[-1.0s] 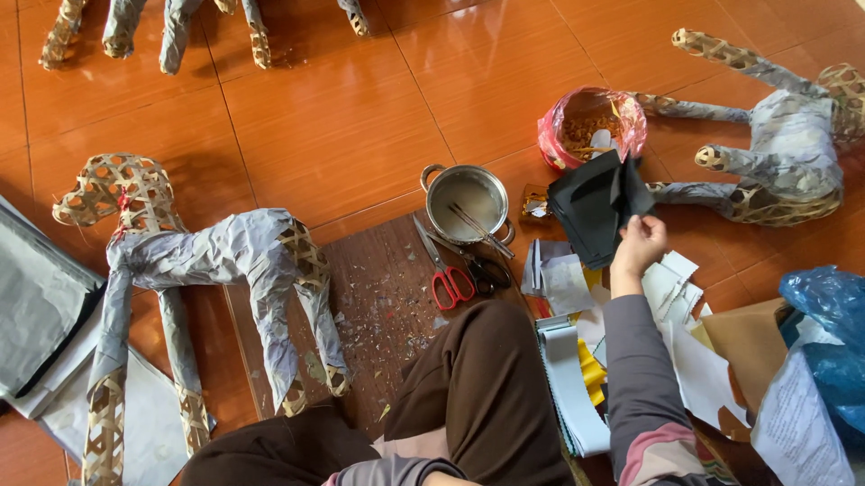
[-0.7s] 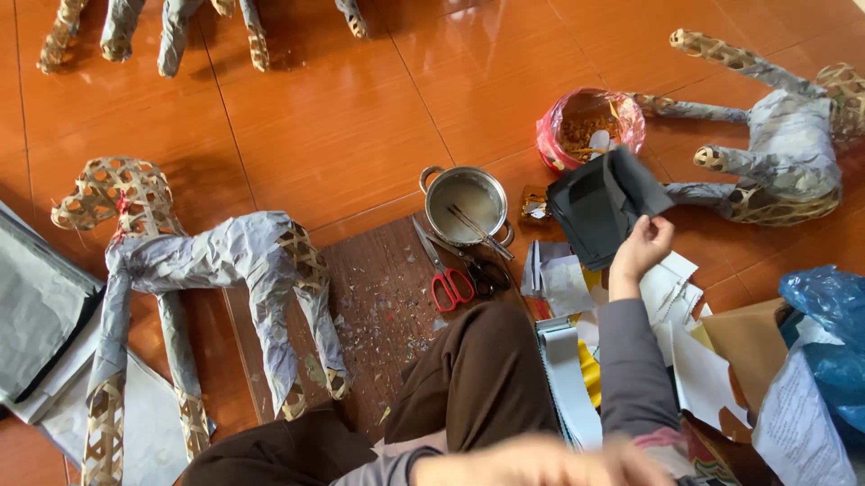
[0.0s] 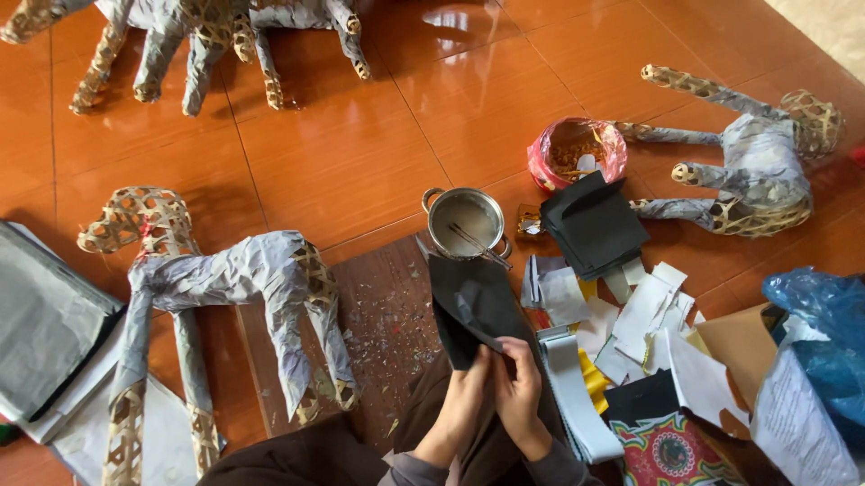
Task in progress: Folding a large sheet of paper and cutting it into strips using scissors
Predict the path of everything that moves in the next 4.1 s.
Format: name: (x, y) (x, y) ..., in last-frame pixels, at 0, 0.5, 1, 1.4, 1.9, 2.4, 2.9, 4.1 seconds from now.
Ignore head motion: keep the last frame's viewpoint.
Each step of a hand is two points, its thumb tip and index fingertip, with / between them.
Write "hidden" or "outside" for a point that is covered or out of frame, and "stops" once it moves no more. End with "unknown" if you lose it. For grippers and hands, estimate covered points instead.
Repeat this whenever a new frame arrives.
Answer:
black paper sheet: (484, 304) (514, 299) (519, 320) (493, 396) (568, 280) (549, 323) (403, 441) (340, 421)
black paper sheet: (462, 317) (443, 337) (376, 330) (416, 331) (601, 224) (610, 242) stops
left hand: (484, 349)/(494, 338) (427, 367)/(445, 362) (361, 368)/(397, 355) (404, 371)/(444, 386) (453, 413)/(451, 433) (452, 410)/(453, 430) (349, 424)/(384, 414) (309, 426)/(324, 413)
right hand: (499, 354)/(499, 350) (544, 331)/(546, 330) (549, 323)/(549, 306) (466, 354)/(450, 363) (599, 263)/(590, 291) (559, 294)/(503, 299) (411, 379)/(423, 386) (332, 375)/(340, 348)

